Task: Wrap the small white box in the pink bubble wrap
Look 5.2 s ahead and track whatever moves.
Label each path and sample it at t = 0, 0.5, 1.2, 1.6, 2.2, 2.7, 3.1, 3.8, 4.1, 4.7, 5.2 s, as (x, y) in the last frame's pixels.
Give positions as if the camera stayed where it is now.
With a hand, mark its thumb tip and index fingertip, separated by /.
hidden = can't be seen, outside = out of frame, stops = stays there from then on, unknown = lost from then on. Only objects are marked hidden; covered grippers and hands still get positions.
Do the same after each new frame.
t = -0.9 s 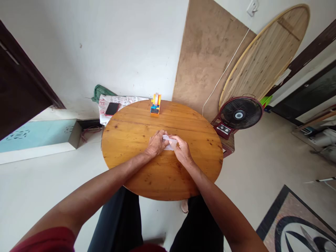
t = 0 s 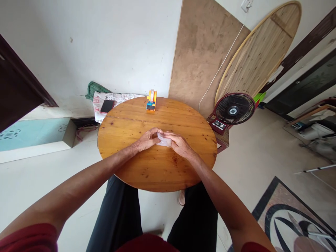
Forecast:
left hand: (160, 140)/(163, 135) (158, 142)/(156, 136) (165, 141)/(163, 144) (161, 139)/(160, 142) unknown
right hand: (169, 140)/(161, 137) (167, 137)/(163, 136) (168, 136)/(164, 137) (167, 134)/(164, 136) (168, 139)/(161, 137) (166, 146)/(159, 140) (166, 149)/(161, 139) (166, 144)/(166, 131) (169, 134)/(167, 132) (170, 130)/(167, 130) (172, 129)/(170, 128)

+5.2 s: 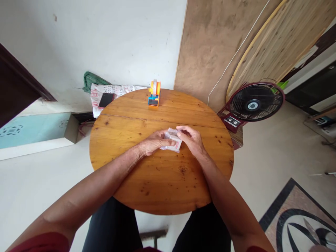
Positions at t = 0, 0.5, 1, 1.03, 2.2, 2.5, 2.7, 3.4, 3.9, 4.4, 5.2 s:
left hand: (177, 144)/(178, 136) (179, 147)/(180, 136) (179, 146)/(179, 137) (179, 146)/(179, 137) (172, 130)/(173, 134) (170, 128)/(173, 128) (170, 129)/(174, 127) (169, 127)/(172, 127) (171, 135)/(172, 126) (172, 135)/(172, 129) (171, 142)/(175, 138)
right hand: (178, 133)/(176, 130) (185, 130)/(181, 131) (183, 132)/(180, 133) (183, 132)/(179, 133) (172, 144)/(168, 137) (183, 138)/(183, 129) (173, 144)/(179, 125) (171, 143)/(168, 134) (169, 144)/(177, 125) (170, 143)/(176, 127) (170, 144)/(170, 132)

